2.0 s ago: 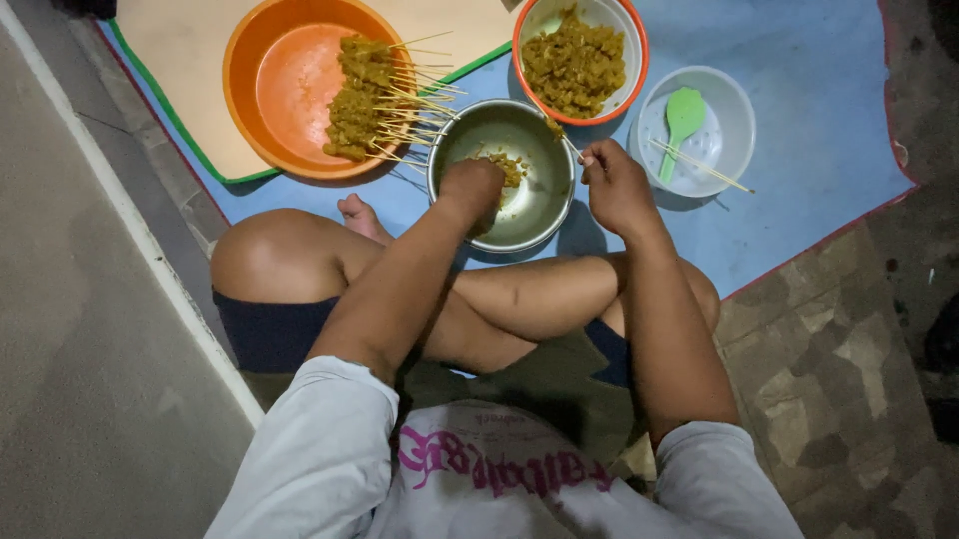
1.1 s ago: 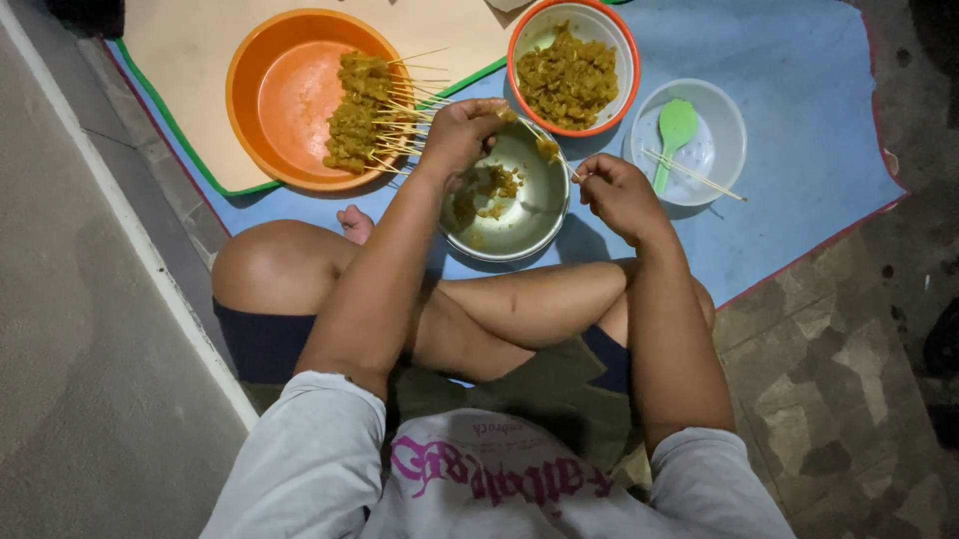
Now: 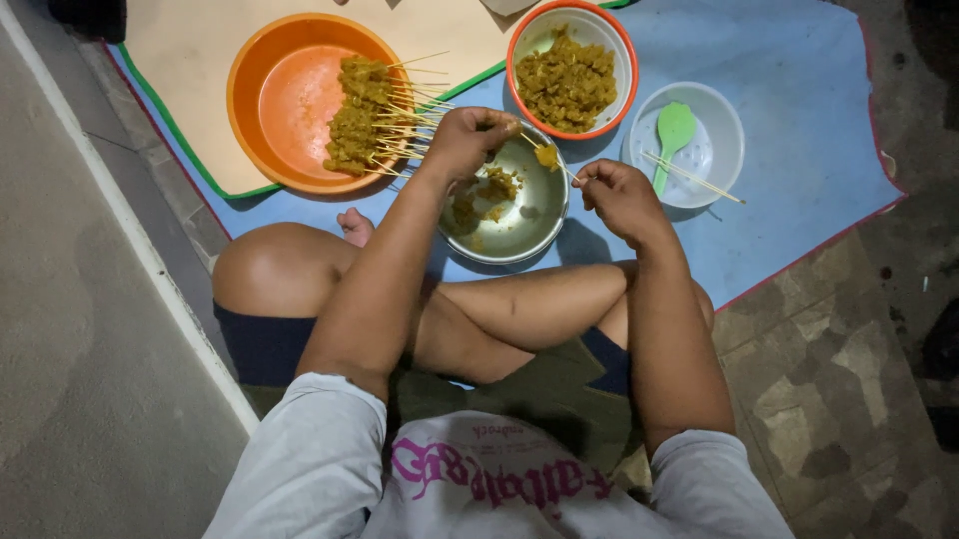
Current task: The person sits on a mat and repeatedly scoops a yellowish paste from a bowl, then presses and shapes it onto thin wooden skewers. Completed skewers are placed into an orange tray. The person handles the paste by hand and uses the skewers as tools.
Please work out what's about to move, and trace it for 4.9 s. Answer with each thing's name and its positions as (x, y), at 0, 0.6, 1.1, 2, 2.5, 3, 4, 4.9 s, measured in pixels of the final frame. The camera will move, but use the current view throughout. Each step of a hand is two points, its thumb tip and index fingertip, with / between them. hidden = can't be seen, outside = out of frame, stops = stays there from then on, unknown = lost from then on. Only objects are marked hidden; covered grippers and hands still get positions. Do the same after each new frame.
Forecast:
wooden skewer with yellow paste: (550, 156) (545, 158) (542, 149) (539, 146) (559, 145) (556, 150) (573, 143) (567, 152)
left hand: (519, 124)/(516, 123) (525, 137)/(522, 137) (519, 117)/(517, 114) (509, 114)/(510, 125) (483, 191)/(478, 178) (493, 195)/(491, 187) (514, 125)/(515, 116) (514, 127)/(518, 129)
right hand: (585, 184)/(575, 183) (573, 182)/(566, 183) (567, 180)/(563, 180) (562, 176)/(555, 176) (596, 177)/(583, 170) (595, 182)/(583, 177) (609, 179)/(599, 174) (609, 173)/(596, 173)

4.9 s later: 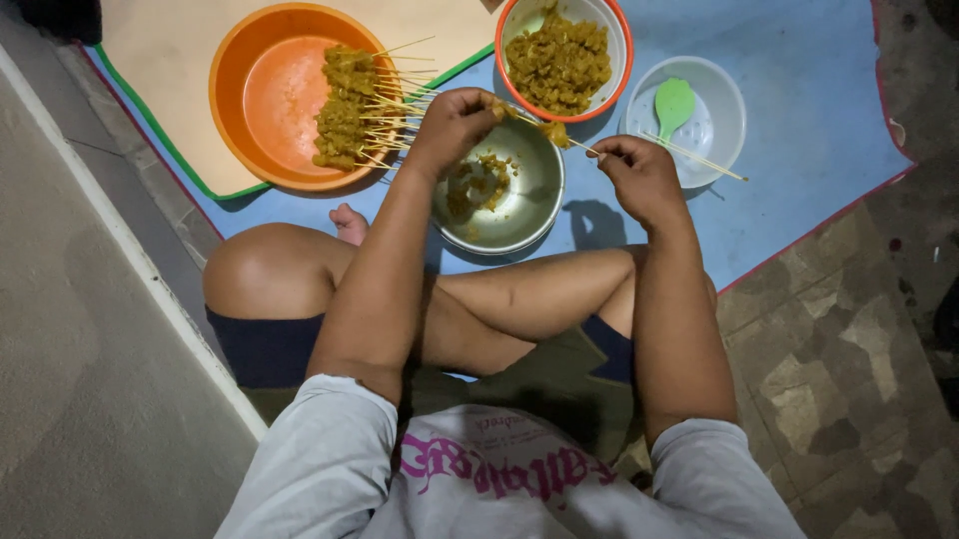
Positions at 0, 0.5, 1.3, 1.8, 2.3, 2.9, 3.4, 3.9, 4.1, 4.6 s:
wooden skewer with yellow paste: (559, 136) (557, 136) (551, 142) (552, 144) (544, 131) (530, 133) stops
small lump of yellow paste: (501, 109) (507, 116) (512, 128) (511, 128) (519, 113) (506, 108) (509, 109) stops
left hand: (503, 113)/(507, 115) (507, 119)/(508, 123) (510, 137)/(514, 133) (508, 136)/(511, 130) (518, 130)/(520, 104) (515, 112)/(509, 128) (518, 117)/(512, 130) (526, 118)/(518, 132) (528, 121)/(515, 139) (531, 123)/(516, 145)
right hand: (603, 157)/(589, 157) (602, 156)/(588, 157) (600, 159)/(586, 153) (603, 160)/(589, 154) (584, 160)/(572, 153) (555, 170)/(543, 162) (555, 171)/(544, 166) (555, 165)/(540, 161) stops

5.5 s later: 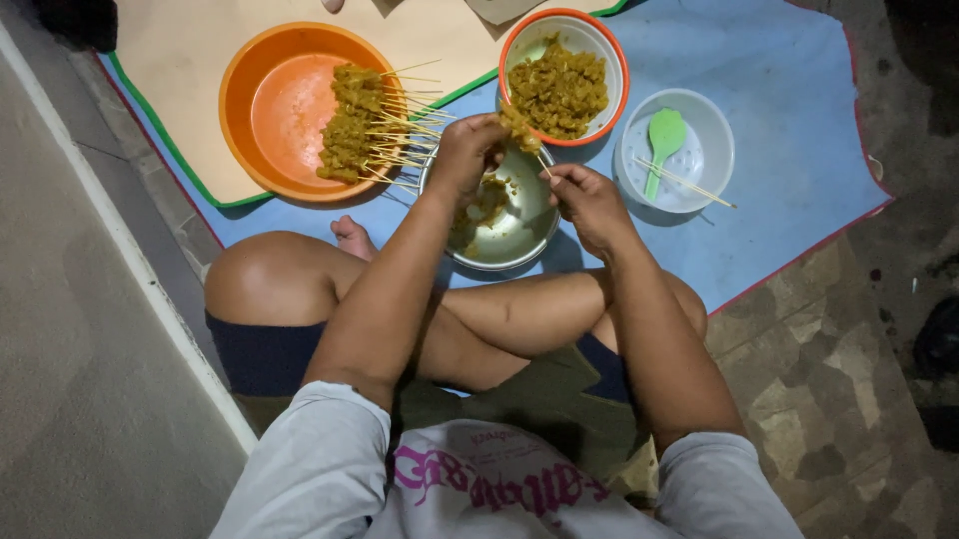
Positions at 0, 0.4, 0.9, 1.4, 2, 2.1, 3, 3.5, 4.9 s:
left hand: (508, 129)/(510, 134) (512, 131)/(506, 132) (501, 116)/(504, 119) (498, 128)/(502, 114) (507, 124)/(506, 119) (510, 120)/(501, 138) (483, 197)/(480, 183) (482, 205)/(476, 202) (478, 201)/(474, 205)
right hand: (551, 181)/(541, 174) (549, 182)/(538, 177) (549, 183)/(538, 178) (555, 182)/(548, 176) (555, 187)/(549, 185) (553, 188)/(548, 184) (572, 175)/(567, 171) stops

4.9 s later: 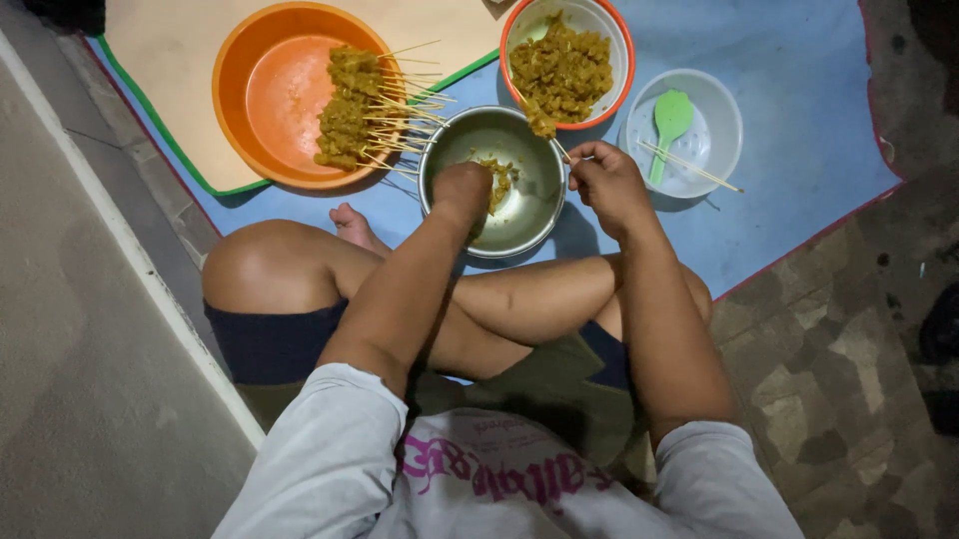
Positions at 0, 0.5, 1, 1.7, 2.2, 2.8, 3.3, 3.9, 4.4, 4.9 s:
small lump of yellow paste: hidden (494, 112) (485, 91) (493, 95) (499, 101) (499, 104) (500, 102) (502, 102) (507, 104) (510, 105)
left hand: (480, 187)/(476, 191) (501, 115)/(500, 104) (492, 97)/(492, 96) (498, 95)/(499, 101) (505, 105)/(503, 113) (510, 105)/(489, 129) (510, 103)/(486, 125) (509, 103)/(470, 125) (504, 108)/(500, 125) (508, 109)/(513, 119)
right hand: (572, 163)/(565, 158) (582, 165)/(574, 162) (578, 173)/(570, 169) (574, 171)/(566, 171) (575, 168)/(568, 172) (579, 167)/(570, 170) (569, 174)/(562, 179) (562, 169)/(561, 170) (561, 172)/(555, 172) (560, 169)/(562, 165)

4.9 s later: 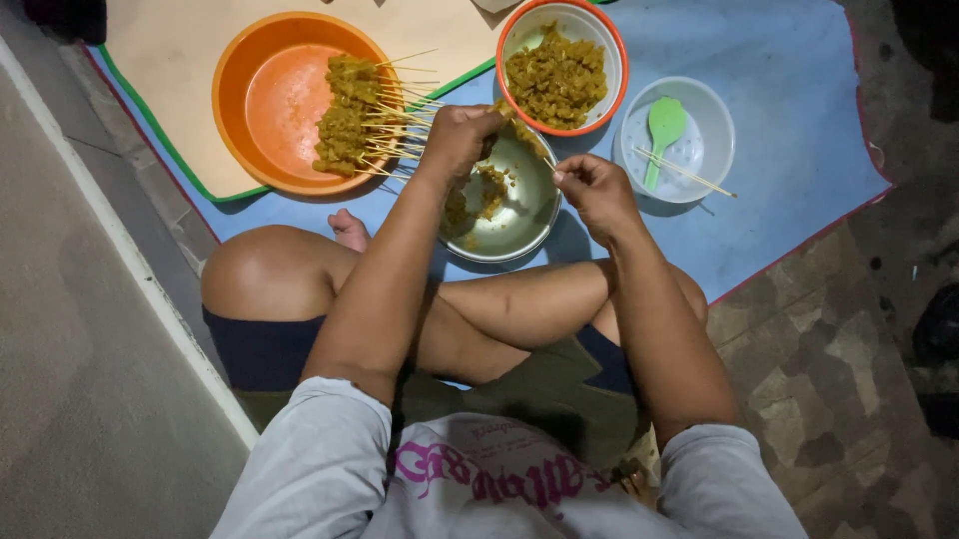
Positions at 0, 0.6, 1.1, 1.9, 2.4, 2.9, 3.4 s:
left hand: (501, 116)/(506, 126) (503, 125)/(500, 139) (505, 123)/(507, 135) (496, 109)/(490, 134) (500, 108)/(503, 124) (490, 103)/(496, 112) (493, 189)/(491, 184)
right hand: (554, 175)/(556, 171) (549, 176)/(550, 176) (553, 174)/(548, 180) (550, 171)/(550, 176) (550, 173)/(551, 173) (555, 167)/(552, 176) (572, 169)/(565, 165)

